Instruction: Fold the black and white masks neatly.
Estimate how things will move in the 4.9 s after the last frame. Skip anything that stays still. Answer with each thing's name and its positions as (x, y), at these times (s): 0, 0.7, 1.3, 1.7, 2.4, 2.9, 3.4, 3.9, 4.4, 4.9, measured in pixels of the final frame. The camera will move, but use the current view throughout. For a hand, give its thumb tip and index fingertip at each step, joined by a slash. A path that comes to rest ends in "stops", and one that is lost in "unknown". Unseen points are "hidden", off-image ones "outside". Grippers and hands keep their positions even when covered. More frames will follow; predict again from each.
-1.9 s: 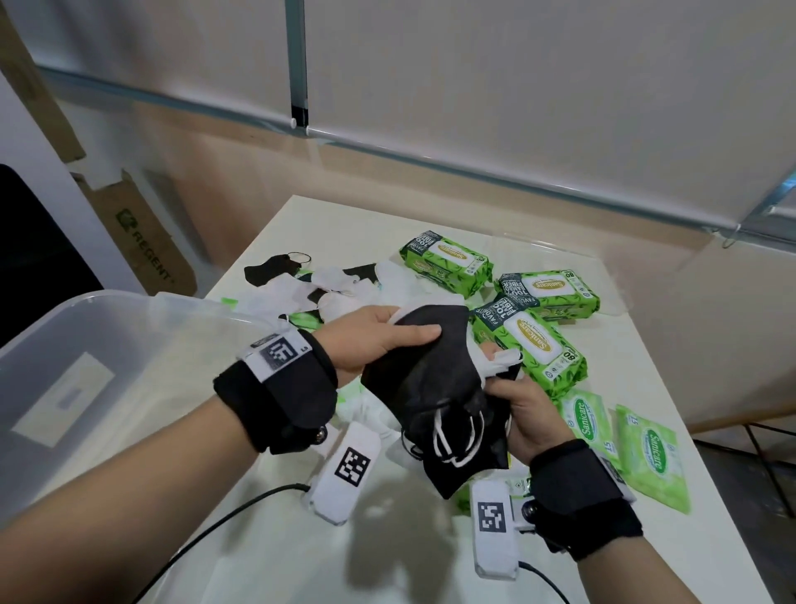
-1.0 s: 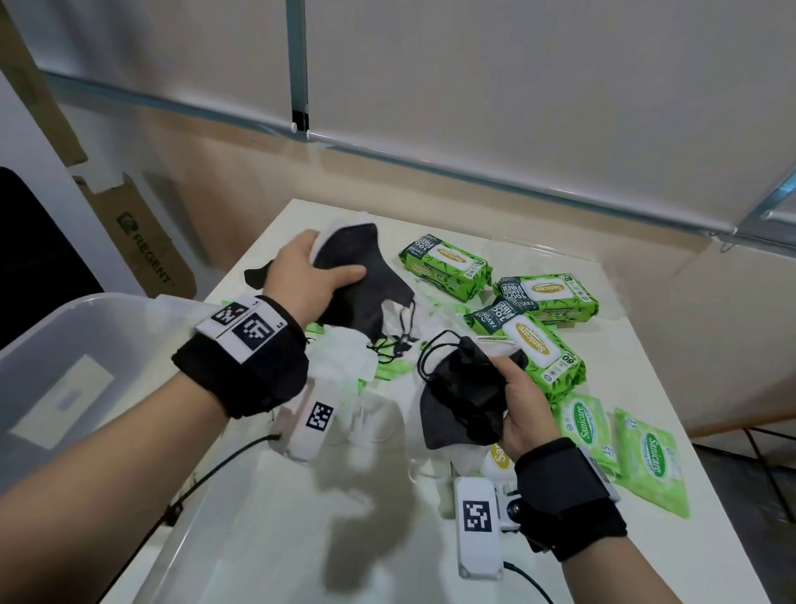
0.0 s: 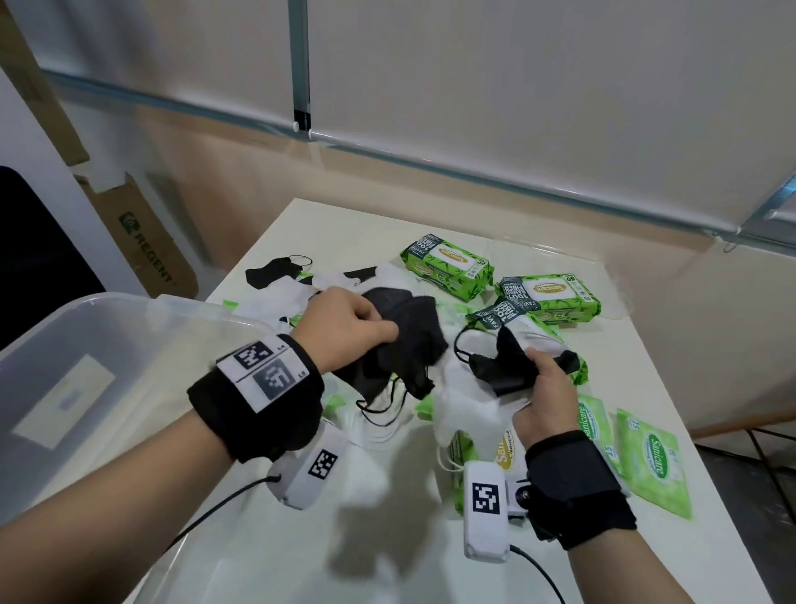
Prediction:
stack of black and white masks: (398, 342) (411, 368) (380, 332) (370, 325) (359, 334) (404, 388) (390, 370) (383, 368) (395, 391) (400, 363)
black mask with ear loops: (510, 365) (458, 393) (484, 413) (444, 461) (431, 488) (505, 432) (500, 417) (494, 409) (486, 422) (478, 396)
folded black mask: hidden hidden (375, 476) (375, 476) (371, 470) (406, 435) hidden hidden hidden hidden
left hand: (393, 328)/(375, 340) (443, 318)/(417, 360) (376, 330)/(393, 332) (375, 321)/(385, 307) (353, 332)/(369, 324) (436, 365)/(420, 371) (392, 340)/(386, 347) (387, 334)/(381, 344) (412, 354)/(398, 359) (413, 341)/(389, 350)
right hand: (520, 350)/(522, 344) (420, 377)/(445, 378) (453, 364)/(447, 359) (405, 430)/(430, 429) (402, 459)/(400, 454) (439, 397)/(430, 378) (444, 368)/(440, 352) (441, 355)/(443, 358) (419, 370)/(422, 364) (439, 332)/(449, 351)

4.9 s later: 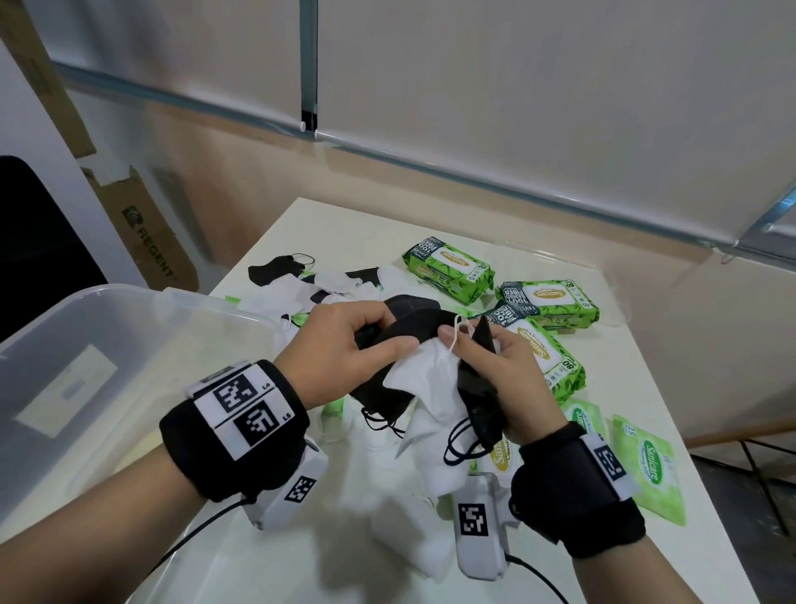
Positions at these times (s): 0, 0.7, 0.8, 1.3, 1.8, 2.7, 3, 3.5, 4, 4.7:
stack of black and white masks: (404, 361) (400, 372) (394, 375) (363, 328) (359, 342) (394, 365) (401, 353) (374, 335) (418, 422) (376, 333)
black mask with ear loops: (480, 396) (467, 401) (466, 413) (495, 429) (491, 406) (456, 443) (445, 438) (504, 436) (507, 459) (504, 412)
left hand: (418, 340)/(394, 348) (426, 336)/(405, 354) (409, 340)/(391, 354) (351, 291)/(338, 311) (369, 307)/(357, 328) (418, 317)/(425, 334) (418, 326)/(428, 333) (398, 345)/(387, 282) (425, 418)/(444, 393) (369, 309)/(396, 313)
right hand: (443, 332)/(452, 351) (432, 349)/(435, 330) (428, 368)/(434, 338) (482, 374)/(464, 342) (488, 343)/(483, 350) (390, 391)/(400, 357) (399, 358)/(417, 364) (456, 359)/(479, 392) (423, 401)/(450, 414) (479, 358)/(480, 327)

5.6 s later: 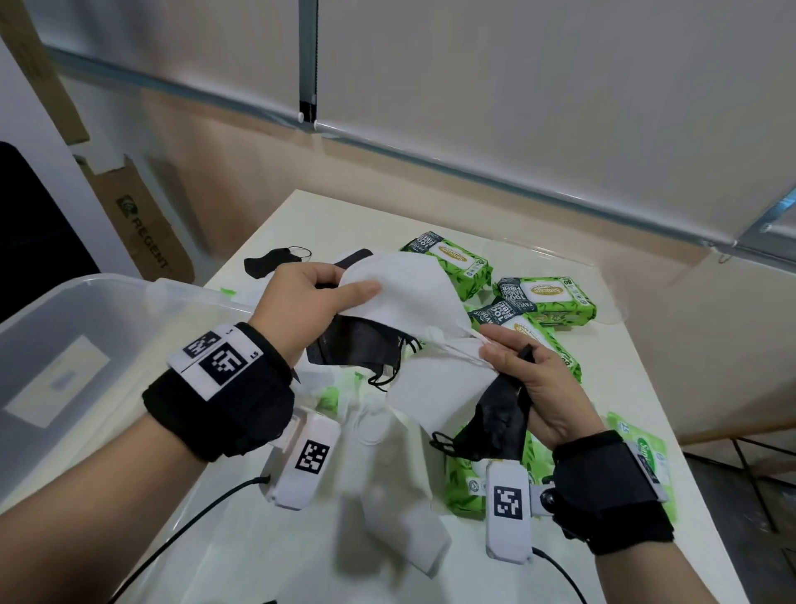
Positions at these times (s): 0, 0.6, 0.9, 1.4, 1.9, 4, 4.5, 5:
stack of black and white masks: (379, 318) (383, 327) (398, 357) (383, 306) (409, 358) (426, 364) (376, 315) (399, 379)
black mask with ear loops: (498, 415) (473, 396) (450, 422) (498, 401) (492, 406) hidden (485, 375) (472, 338)
left hand: (378, 284)/(372, 288) (394, 295)/(383, 316) (434, 289)/(432, 318) (395, 324)/(411, 254) (436, 334)/(426, 327) (454, 334)/(450, 319) (382, 269)/(405, 229) (439, 343)/(428, 337)
right hand: (495, 357)/(480, 330) (453, 325)/(448, 308) (403, 352)/(414, 307) (460, 331)/(454, 331) (443, 348)/(438, 333) unknown

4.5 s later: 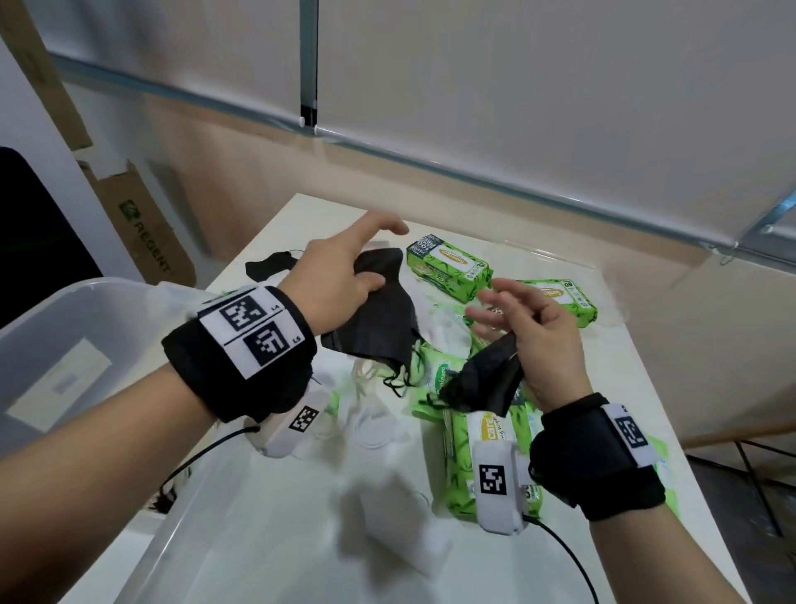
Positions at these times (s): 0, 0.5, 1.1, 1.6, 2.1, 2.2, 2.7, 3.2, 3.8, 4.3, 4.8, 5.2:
stack of black and white masks: (376, 318) (399, 382) (361, 334) (374, 371) (408, 360) (400, 357) (418, 350) (420, 356) (424, 365) (412, 371) (415, 364) (419, 364)
black mask with ear loops: (485, 377) (471, 340) (473, 314) (495, 318) (473, 323) (460, 311) hidden hidden hidden hidden hidden hidden
left hand: (382, 272)/(405, 232) (439, 345)/(427, 340) (374, 310)/(382, 274) (396, 358)/(412, 340) (420, 338)/(423, 331) (414, 335)/(418, 327) (429, 318)/(436, 309) (436, 323)/(428, 291) (442, 326)/(444, 287) (437, 340)/(435, 295) (430, 320)/(419, 306) (437, 307)/(431, 298)
right hand: (498, 294)/(489, 285) (505, 273)/(497, 271) (501, 309)/(511, 308) (513, 297)/(500, 290) (468, 304)/(440, 310) (485, 290)/(438, 305) (460, 313)/(435, 312) (461, 319)/(430, 335) (472, 320)/(470, 334) (451, 317)/(440, 357) (451, 304)/(449, 351) (441, 318)/(436, 349)

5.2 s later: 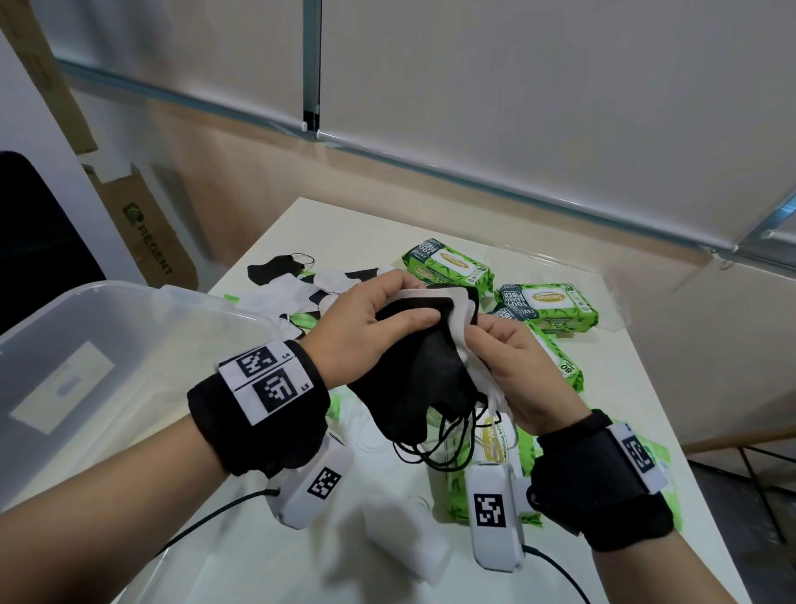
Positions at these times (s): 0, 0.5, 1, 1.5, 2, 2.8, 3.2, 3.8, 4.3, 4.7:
stack of black and white masks: (420, 367) (416, 359) (426, 371) (443, 354) (424, 366) (418, 343) (414, 345) (414, 366) (405, 369) (403, 382)
left hand: (438, 311)/(432, 302) (430, 296)/(430, 300) (450, 308)/(457, 293) (445, 291)/(442, 298) (454, 339)/(453, 290) (446, 301)/(441, 272) (440, 309)/(449, 267) (439, 337)/(445, 278) (420, 308)/(413, 293) (422, 331)/(422, 303)
right hand: (442, 322)/(437, 353) (454, 315)/(418, 319) (429, 326)/(415, 322) (447, 293)/(420, 295) (458, 283)/(410, 305) (452, 298)/(421, 327) (466, 334)/(450, 321) (460, 307)/(440, 363) (448, 326)/(424, 350) (443, 339)/(445, 375)

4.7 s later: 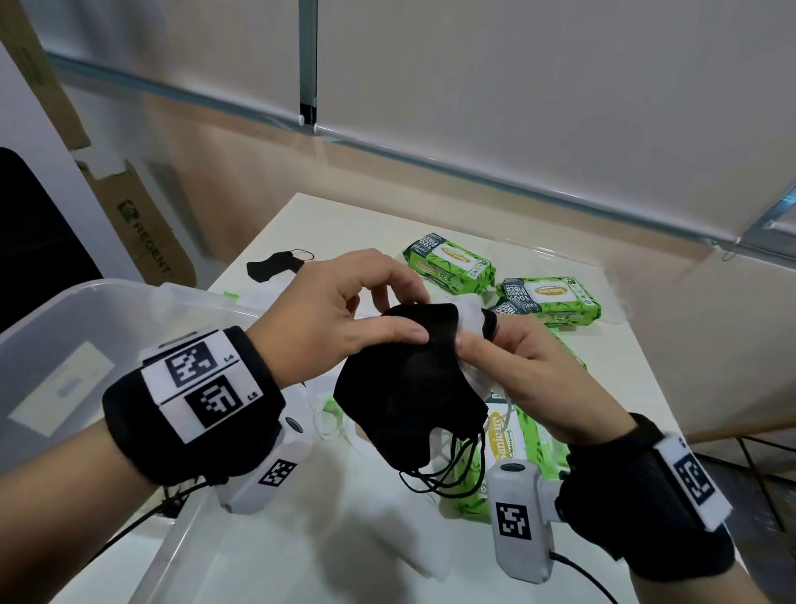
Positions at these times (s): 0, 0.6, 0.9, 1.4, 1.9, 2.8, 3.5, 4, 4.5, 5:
stack of black and white masks: (413, 380) (414, 369) (417, 370) (425, 380) (437, 383) (445, 386) (446, 381) (443, 386) (436, 386) (423, 360)
left hand: (433, 327)/(433, 299) (429, 317)/(430, 299) (436, 315)/(438, 293) (449, 334)/(459, 288) (460, 338)/(451, 323) (479, 333)/(471, 325) (483, 342)/(486, 286) (476, 345)/(466, 307) (462, 333)/(459, 317) (452, 325)/(453, 305)
right hand: (453, 335)/(455, 372) (459, 325)/(440, 357) (464, 314)/(462, 359) (468, 316)/(489, 365) (466, 319)/(505, 371) (478, 332)/(472, 374) (507, 314)/(488, 363) (488, 327)/(519, 371) (480, 327)/(509, 374) (490, 317)/(501, 363)

